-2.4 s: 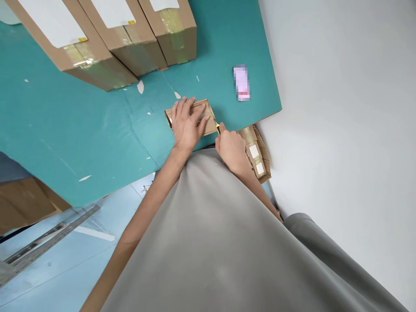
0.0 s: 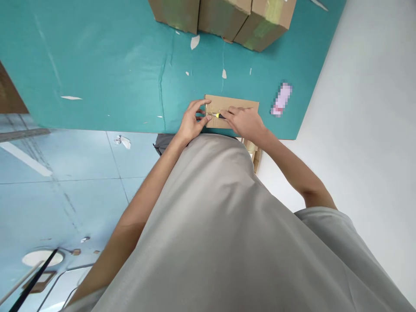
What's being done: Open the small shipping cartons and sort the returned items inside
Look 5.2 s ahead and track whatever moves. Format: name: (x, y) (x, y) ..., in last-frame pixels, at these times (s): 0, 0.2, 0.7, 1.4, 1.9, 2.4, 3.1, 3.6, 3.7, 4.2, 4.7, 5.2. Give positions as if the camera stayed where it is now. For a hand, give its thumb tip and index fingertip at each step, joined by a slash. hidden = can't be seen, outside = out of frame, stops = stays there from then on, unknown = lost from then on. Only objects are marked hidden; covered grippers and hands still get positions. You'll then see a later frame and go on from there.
small brown shipping carton: (231, 113) (231, 112) (231, 113) (231, 112) (231, 112) (231, 114) (212, 114) (232, 106) stops
yellow and black utility knife: (222, 116) (221, 114) (220, 113) (218, 114) (220, 114) (266, 122) (253, 120) (263, 103) (263, 104) (224, 119) (218, 119) (219, 130)
left hand: (213, 116)/(210, 102) (213, 116)/(211, 101) (213, 115)/(209, 101) (213, 116)/(209, 101) (213, 116)/(210, 101) (212, 116)/(208, 101) (187, 110)/(180, 97) (213, 92)/(209, 83) (218, 92)/(213, 86) (217, 95)/(212, 89) (218, 95)/(214, 91) (219, 92)/(214, 92)
right hand: (227, 118)/(221, 114) (228, 117)/(221, 113) (227, 117)/(220, 112) (223, 118)/(216, 110) (222, 118)/(221, 113) (273, 128)/(267, 122) (239, 115)/(241, 119) (251, 100)/(254, 102) (255, 102)/(260, 99) (222, 123)/(221, 106) (217, 126)/(219, 113) (224, 138)/(222, 133)

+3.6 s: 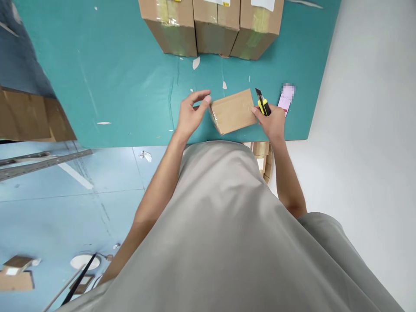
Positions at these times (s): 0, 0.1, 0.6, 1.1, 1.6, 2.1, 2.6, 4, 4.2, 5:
yellow and black utility knife: (263, 105) (263, 106) (224, 125) (218, 126) (220, 137) (265, 122) (261, 123) (260, 131) (259, 130) hidden
left hand: (213, 102)/(210, 95) (217, 101)/(213, 97) (217, 103)/(213, 99) (218, 103)/(214, 101) (218, 101)/(214, 101) (217, 98)/(217, 94) (246, 124)/(249, 112) (247, 121)/(246, 114) (247, 123)/(247, 113) (239, 120)/(241, 105)
right hand: (250, 104)/(255, 106) (253, 106)/(260, 101) (223, 128)/(221, 113) (218, 132)/(221, 120) (226, 142)/(225, 139) (259, 114)/(259, 113) (256, 124)/(254, 119) (256, 136)/(256, 128) (255, 135)/(256, 127) unknown

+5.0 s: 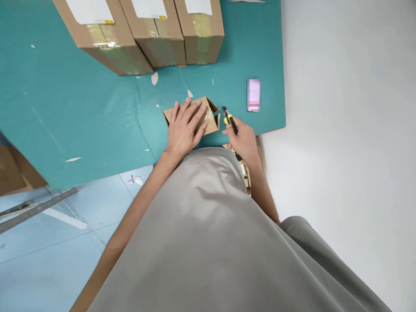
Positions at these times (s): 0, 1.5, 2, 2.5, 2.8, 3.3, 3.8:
small brown shipping carton: (193, 117) (175, 129) (175, 125) (172, 120) (171, 123) (173, 120) (172, 123)
clear plastic bag: hidden (167, 121) (167, 121) (167, 121) (167, 121) (167, 121) (179, 117)
left hand: (207, 126)/(207, 110) (169, 145)/(149, 125) (170, 142)/(160, 125) (172, 142)/(163, 126) (162, 138)/(146, 129) (165, 130)/(153, 123) (188, 126)/(176, 109)

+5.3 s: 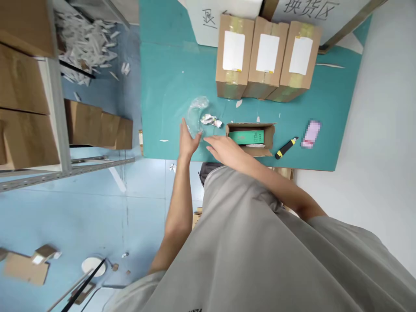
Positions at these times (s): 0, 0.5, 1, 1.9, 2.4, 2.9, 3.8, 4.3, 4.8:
green and pink product box: (247, 137) (249, 137) (245, 136) (244, 136) (248, 135) (265, 107) (274, 10) hidden outside
clear plastic bag: (196, 115) (188, 113) stops
left hand: (204, 129)/(190, 116) (239, 142)/(246, 132) (238, 134)/(238, 129) (234, 143)/(235, 131) (234, 138)/(239, 126) (251, 127)/(238, 108) unknown
right hand: (211, 144)/(205, 141) (261, 135)/(255, 133) (256, 134)/(252, 134) (259, 134)/(253, 131) (262, 131)/(256, 128) (313, 74)/(298, 62) (329, 52)/(316, 32) outside (401, 34)/(396, 14)

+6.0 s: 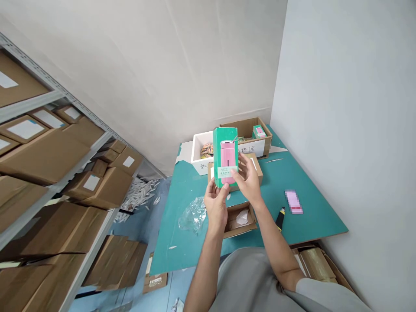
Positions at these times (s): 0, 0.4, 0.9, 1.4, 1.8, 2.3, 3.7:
green and pink product box: (226, 157) (230, 156) (235, 158) (239, 158) (240, 160) (242, 163) (247, 194)
left hand: (226, 182)/(216, 176) (230, 183)/(220, 178) (238, 183)/(223, 180) (235, 180)/(233, 177) (237, 185)/(226, 179) (242, 188)/(227, 179) (240, 200)/(240, 197)
right hand: (229, 170)/(235, 153) (232, 166)/(239, 153) (232, 164)/(247, 149) (242, 162)/(250, 149) (243, 162)/(251, 150) (248, 161)/(262, 140) (245, 204)/(250, 197)

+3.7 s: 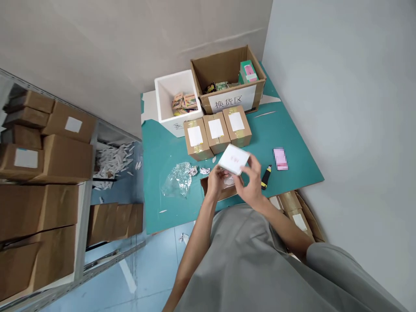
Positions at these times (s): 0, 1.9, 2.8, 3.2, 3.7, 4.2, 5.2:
small brown shipping carton: (220, 186) (220, 186) (220, 186) (224, 178) (226, 183) (226, 187) (229, 172)
green and pink product box: (233, 163) (238, 64) (251, 71) stops
white paper scrap: (228, 181) (228, 181) (228, 181) (228, 181) (232, 177) (232, 178) (185, 180)
left hand: (225, 168)/(225, 164) (235, 76)/(236, 75) (197, 153)/(199, 150) (210, 180)/(204, 176) (230, 187)/(227, 178) (229, 184)/(229, 184) (220, 191)/(218, 191)
right hand: (232, 177)/(237, 169) (238, 74)/(238, 73) (242, 114)/(242, 111) (236, 176)/(240, 170) (244, 178)/(242, 174) (246, 180)/(243, 177) unknown

